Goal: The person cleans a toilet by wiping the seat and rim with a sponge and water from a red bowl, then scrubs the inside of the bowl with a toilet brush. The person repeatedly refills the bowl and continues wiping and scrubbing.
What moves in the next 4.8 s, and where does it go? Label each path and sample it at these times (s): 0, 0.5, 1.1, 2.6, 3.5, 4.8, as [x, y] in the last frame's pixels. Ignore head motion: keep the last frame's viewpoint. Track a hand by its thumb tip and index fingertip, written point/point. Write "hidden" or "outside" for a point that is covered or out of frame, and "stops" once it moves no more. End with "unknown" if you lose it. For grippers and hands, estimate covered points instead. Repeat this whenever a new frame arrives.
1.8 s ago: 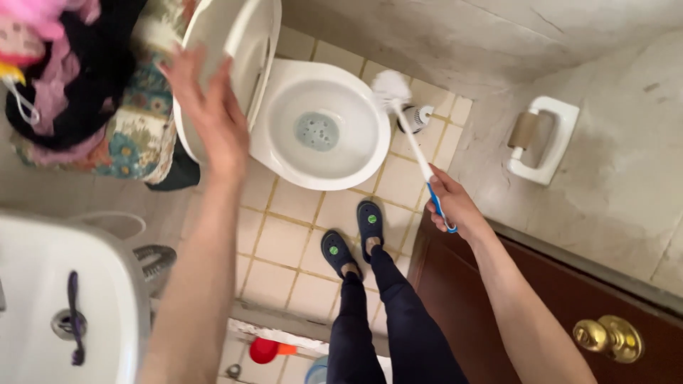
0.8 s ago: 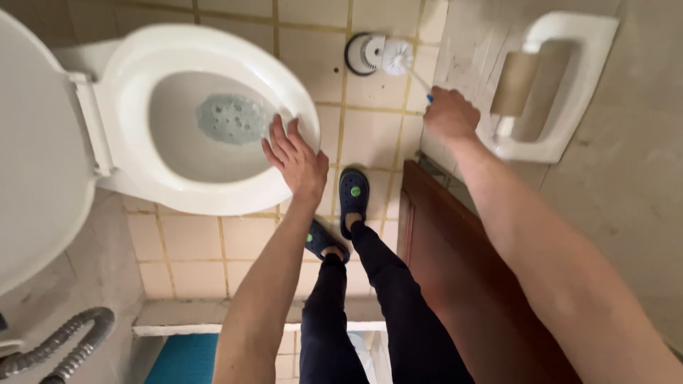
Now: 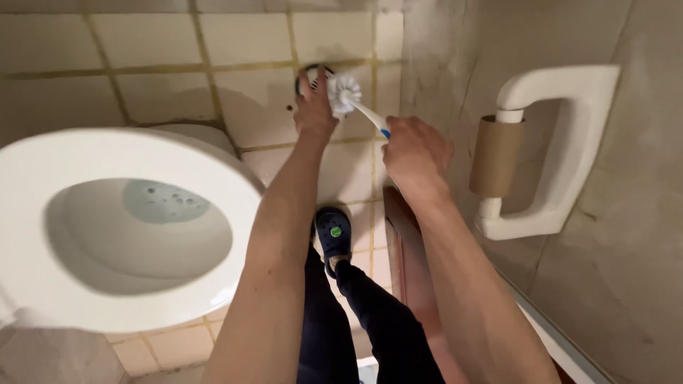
white toilet brush with blue grip: [366, 112] [358, 81] [387, 47] hidden hidden hidden
white toilet brush holder: [316, 82] [330, 76] [332, 56] hidden hidden hidden
red plastic bowl with handle: [295, 348] [295, 348] [295, 348] [295, 348] [295, 348] [381, 345]
left hand: [336, 127]/[319, 71] [336, 119]/[331, 73] [357, 84]/[334, 40] outside [329, 374]/[332, 367] [387, 345]/[392, 341]
right hand: [393, 149]/[391, 137] [390, 94]/[386, 93] [455, 59]/[459, 59] outside [299, 362]/[298, 355] [323, 324]/[310, 323]

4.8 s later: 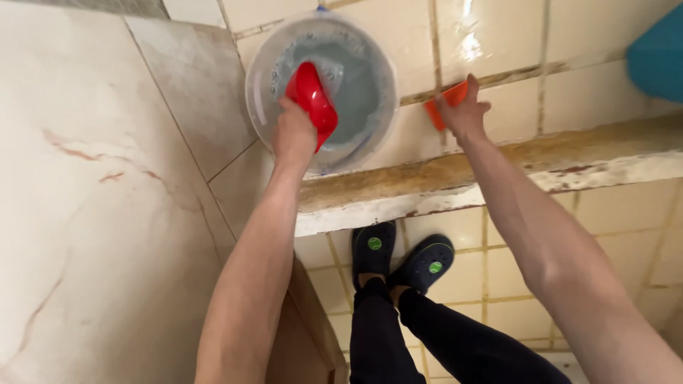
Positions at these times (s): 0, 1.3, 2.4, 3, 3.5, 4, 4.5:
red plastic bowl with handle: [312, 102] [469, 116] outside outside outside outside outside
orange sponge: [448, 103] [622, 157] outside outside outside outside outside
left hand: [300, 115]/[287, 103] [458, 162]/[464, 155] outside outside outside outside outside
right hand: [438, 96]/[469, 75] [590, 179]/[665, 168] outside outside outside outside outside

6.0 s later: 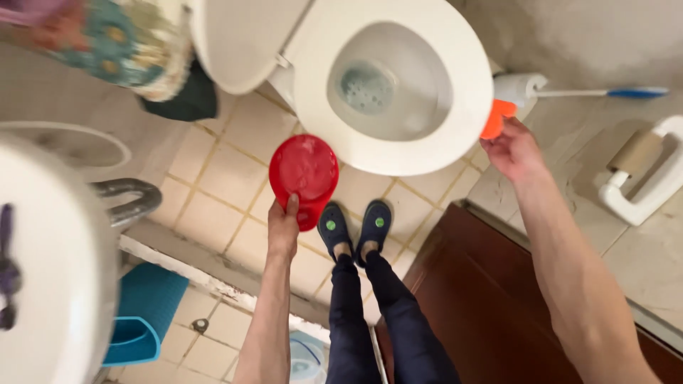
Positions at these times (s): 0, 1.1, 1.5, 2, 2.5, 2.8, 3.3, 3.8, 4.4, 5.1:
white toilet seat: [392, 81] outside outside outside outside [286, 24] stops
red plastic bowl with handle: [304, 174] [262, 125] [256, 128] [252, 134] [267, 132] [261, 126] [260, 135] [267, 130] [268, 130] [277, 135]
orange sponge: [497, 117] outside outside outside outside outside [349, 19] [331, 9] [314, 62] [333, 128]
left hand: [292, 192]/[296, 185] [244, 157]/[258, 151] [245, 159]/[259, 152] [247, 158]/[259, 151] [246, 160]/[257, 154] [240, 155]/[250, 149] [242, 155]/[253, 150] [250, 154]/[261, 150] [250, 156]/[262, 155] [260, 159]/[271, 156]
right hand: [495, 116]/[492, 104] outside [257, 137]/[236, 124] [212, 8]/outside outside outside [371, 26]/[371, 16] [356, 3]/outside [325, 80]/[312, 62] [347, 133]/[343, 122]

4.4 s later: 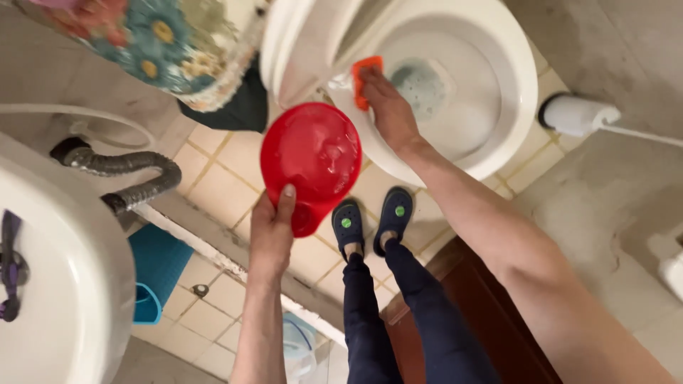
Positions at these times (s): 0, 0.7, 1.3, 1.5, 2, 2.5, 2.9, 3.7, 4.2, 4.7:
white toilet seat: [347, 32] [347, 32] [347, 32] [347, 32] [347, 32] [347, 32] [347, 32] [439, 112] [417, 125] [407, 114]
red plastic bowl with handle: [311, 158] [318, 162] [332, 159] [337, 159] [336, 158] [327, 158] [315, 160] [292, 212] [339, 215] [382, 217]
orange sponge: [366, 81] [371, 149] [517, 143] [511, 89] [462, 38] [491, 159] [429, 116] [514, 204] [476, 210] [497, 217]
left hand: [288, 185]/[298, 182] [297, 187]/[307, 182] [311, 182]/[318, 181] [315, 179]/[322, 176] [312, 180]/[321, 178] [305, 180]/[314, 180] [288, 185]/[299, 182] [268, 237]/[281, 230] [320, 234]/[326, 229] [360, 231]/[363, 224]
right hand: [375, 101]/[364, 81] [385, 158]/[382, 145] [525, 161]/[506, 148] [521, 103]/[503, 94] [472, 48]/[471, 53] [491, 170]/[480, 160] [433, 131]/[432, 116] [514, 200]/[519, 181] [477, 210]/[484, 205] [502, 219]/[505, 215]

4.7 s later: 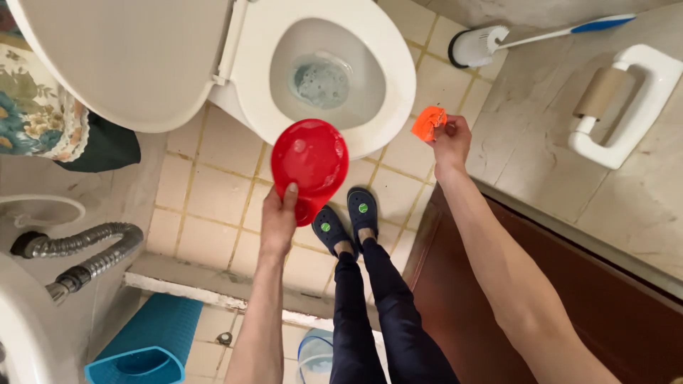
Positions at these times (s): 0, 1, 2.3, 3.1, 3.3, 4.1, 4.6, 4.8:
white toilet lid: [126, 55] [126, 55] [126, 55] [139, 21] [254, 28] [249, 64] stops
red plastic bowl with handle: [309, 163] [328, 130] [300, 132] [210, 195] [220, 191] [269, 150] [250, 119] [229, 124]
orange sponge: [429, 123] [377, 129] [330, 127] [280, 151] [280, 151] [280, 151] [285, 110] [268, 40]
left hand: [291, 182]/[298, 177] [313, 149]/[317, 144] [286, 157]/[291, 152] [203, 223]/[210, 210] [210, 219]/[218, 208] [261, 176]/[265, 166] [247, 145]/[253, 137] [225, 150]/[231, 143]
right hand: [436, 123]/[438, 119] [386, 122]/[379, 117] [319, 136]/[299, 127] outside [297, 52]/[322, 33] [325, 117]/[322, 105] [250, 111]/[223, 103] [213, 48]/[177, 33]

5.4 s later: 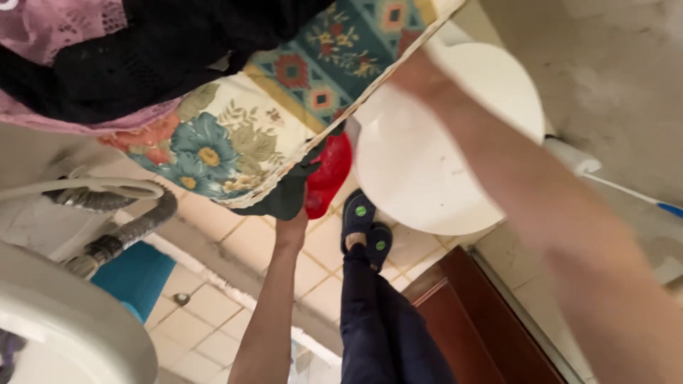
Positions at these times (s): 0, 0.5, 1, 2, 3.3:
red plastic bowl with handle: [329, 169] [339, 142] [342, 137] [299, 177] [228, 304]
orange sponge: hidden hidden [445, 9] hidden [307, 170]
left hand: [302, 186]/[297, 179] [313, 164]/[309, 150] [315, 158]/[312, 150] [287, 181]/[289, 171] [239, 329]/[245, 311]
right hand: [352, 69]/[344, 54] [399, 34]/[402, 21] [459, 14]/[455, 9] [350, 66]/[342, 52] [254, 274]/[235, 261]

